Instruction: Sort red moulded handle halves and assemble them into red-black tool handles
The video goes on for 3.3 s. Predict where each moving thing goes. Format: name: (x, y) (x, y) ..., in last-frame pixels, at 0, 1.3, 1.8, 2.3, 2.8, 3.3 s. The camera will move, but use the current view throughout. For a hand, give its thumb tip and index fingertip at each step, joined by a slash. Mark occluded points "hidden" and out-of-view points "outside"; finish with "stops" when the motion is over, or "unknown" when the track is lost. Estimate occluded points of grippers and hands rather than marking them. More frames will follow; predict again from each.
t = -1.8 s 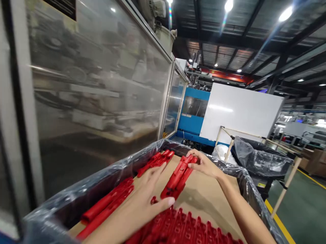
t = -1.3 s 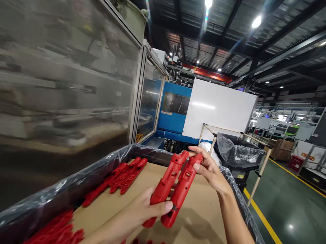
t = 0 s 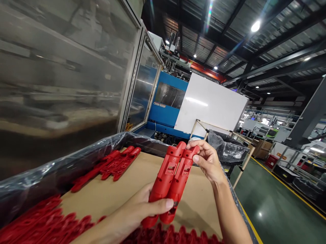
red moulded handle half: (163, 184) hidden (157, 173) (130, 151) (101, 126) (103, 133)
red moulded handle half: (179, 184) (173, 177) (169, 176) (169, 176) (170, 182) (174, 180)
red moulded handle half: (127, 163) (127, 163) (127, 163) (127, 163) (127, 163) (132, 157)
right hand: (192, 158)/(191, 147) (186, 159)/(187, 150) (183, 161)/(184, 151) (183, 156)/(182, 148) (156, 168)/(155, 169) (122, 171)/(116, 171)

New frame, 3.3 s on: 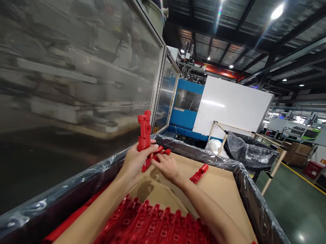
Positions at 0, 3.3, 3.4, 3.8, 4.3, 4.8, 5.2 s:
red moulded handle half: (145, 133) hidden (133, 143) (104, 132) (144, 144) (170, 162) (173, 163)
red moulded handle half: (163, 154) hidden hidden (208, 195) stops
red moulded handle half: (154, 155) hidden hidden (143, 161) (163, 156) (189, 163) (190, 166)

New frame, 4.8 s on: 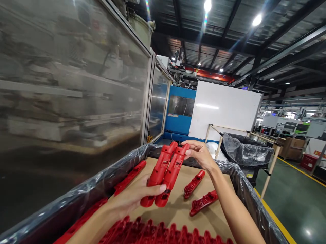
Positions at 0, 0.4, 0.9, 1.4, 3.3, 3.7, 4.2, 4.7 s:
red moulded handle half: (159, 174) (161, 175) (110, 147) (106, 147) (154, 168) (149, 167) (147, 164) (186, 172)
red moulded handle half: (173, 175) (175, 177) (130, 140) (126, 139) (168, 169) (165, 166) (164, 162) (206, 175)
red moulded handle half: (130, 176) (130, 176) hidden hidden (177, 170) (172, 167) (167, 164) (238, 194)
left hand: (168, 188)/(167, 182) (169, 195)/(170, 186) (139, 156)/(143, 152) (134, 155)/(135, 148) (166, 183)/(168, 179) (162, 183)/(165, 176) (160, 181)/(164, 175) (205, 203)/(203, 180)
right hand: (184, 153)/(180, 145) (186, 157)/(184, 147) (150, 170)/(146, 168) unknown

